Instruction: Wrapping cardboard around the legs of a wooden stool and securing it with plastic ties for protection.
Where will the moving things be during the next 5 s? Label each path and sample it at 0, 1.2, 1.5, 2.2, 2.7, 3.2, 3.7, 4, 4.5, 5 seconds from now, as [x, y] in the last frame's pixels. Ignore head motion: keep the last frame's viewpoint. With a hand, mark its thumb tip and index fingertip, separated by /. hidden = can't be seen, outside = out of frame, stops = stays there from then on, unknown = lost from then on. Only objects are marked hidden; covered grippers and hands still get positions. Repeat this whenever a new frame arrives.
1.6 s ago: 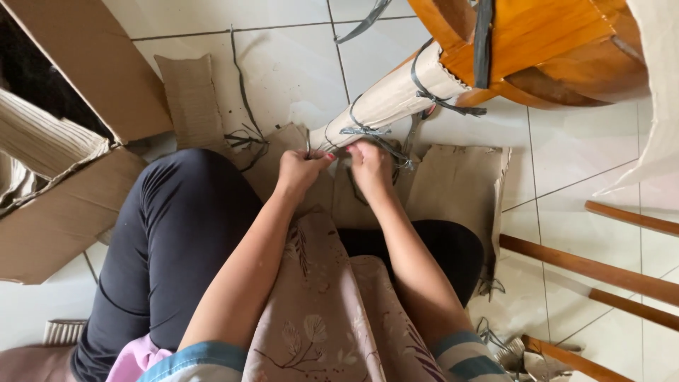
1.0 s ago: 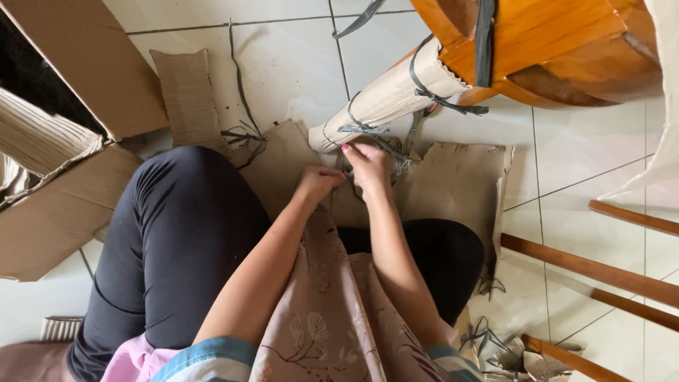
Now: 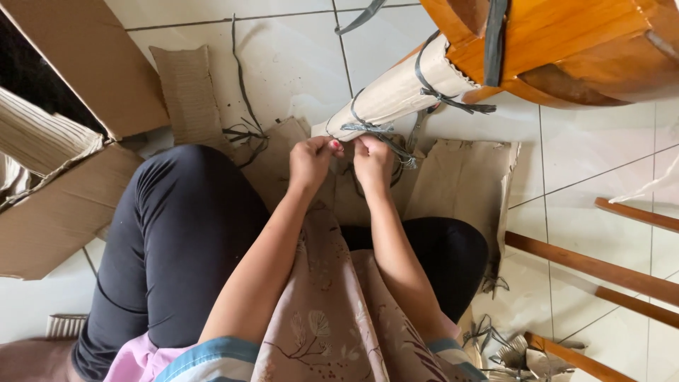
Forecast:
left hand: [333, 144]/[340, 147] [350, 135]/[350, 138] [345, 137]/[343, 139] [340, 148]/[334, 142] [337, 150]/[334, 143] [343, 148]/[346, 142] [339, 148]/[339, 145] [342, 152]/[340, 140] [335, 142]/[336, 141] [331, 134]/[332, 136]
right hand: [358, 141]/[352, 138] [341, 162]/[347, 154] [345, 148]/[351, 141] [351, 146]/[353, 139] [355, 143]/[363, 138] [353, 146]/[360, 134] [356, 143]/[361, 133] [354, 143]/[361, 132] [358, 146]/[361, 138] [363, 145]/[365, 135]

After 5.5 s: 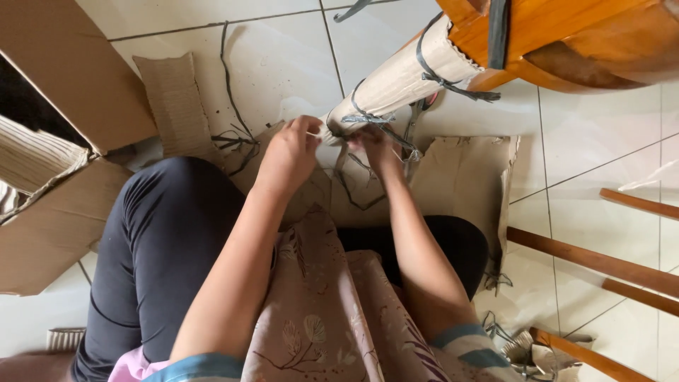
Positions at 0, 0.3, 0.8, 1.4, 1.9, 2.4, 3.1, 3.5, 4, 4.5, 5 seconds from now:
wooden stool with cardboard wrapping: [541, 40] [541, 40] [541, 40] [541, 40] [541, 40] [541, 40] outside outside [576, 10] outside [425, 2]
grey plastic tie: [229, 88] [229, 88] [226, 92] [340, 206] [343, 200] [334, 208] [358, 120] [337, 134] [300, 136] [349, 180] [391, 169]
left hand: [317, 141]/[317, 125] [325, 244]/[319, 246] [328, 244]/[331, 241] [327, 250]/[320, 245] [327, 247]/[317, 231] [318, 227]/[308, 221] [324, 212]/[316, 193] [329, 206]/[320, 187] [342, 187]/[334, 183] [355, 189]/[343, 182] [394, 242]/[405, 240]
right hand: [355, 137]/[355, 129] [323, 160]/[319, 150] [252, 155]/[267, 160] [366, 197]/[364, 190] [353, 197]/[351, 201] [342, 215]/[344, 221] [374, 107]/[398, 87] [351, 111]/[365, 102] [304, 119]/[322, 116] [367, 175]/[355, 160] [415, 160]/[422, 151]

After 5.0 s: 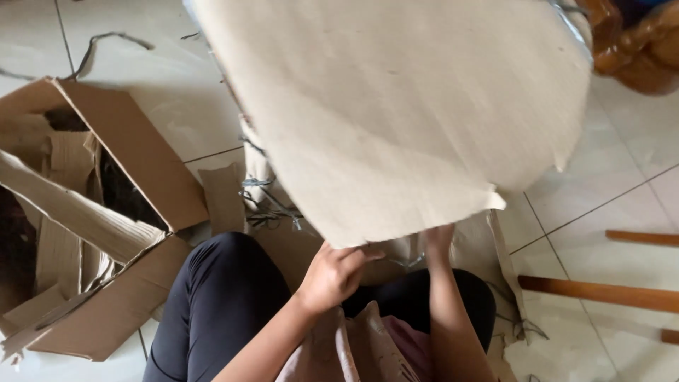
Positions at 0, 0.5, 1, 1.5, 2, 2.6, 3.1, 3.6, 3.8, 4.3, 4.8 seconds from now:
wooden stool with cardboard wrapping: [393, 106] [325, 95] [356, 92] [332, 134] [344, 134] [306, 136] [343, 119] [319, 129] [291, 104] [362, 101] [450, 111]
grey plastic tie: [375, 215] [406, 213] [412, 225] [401, 245] [391, 248] [330, 253] [353, 251] [515, 188] [491, 151] [485, 181] [498, 237]
left hand: [364, 259]/[374, 257] [405, 302]/[420, 289] [350, 230]/[338, 206] [354, 265]/[361, 227] [359, 262]/[352, 265] [349, 261]/[352, 248] [374, 293]/[374, 275] [375, 313]/[384, 309] [348, 278]/[300, 266] [382, 252]/[308, 208] [402, 219]/[336, 141]
right hand: [416, 219]/[423, 212] [382, 203]/[395, 200] [384, 216]/[406, 222] [369, 228]/[392, 232] [360, 235]/[383, 237] [307, 238]/[341, 243] [344, 255]/[364, 246] [511, 170]/[501, 165] [468, 132]/[459, 139] [482, 169]/[480, 176] [505, 204]/[507, 216]

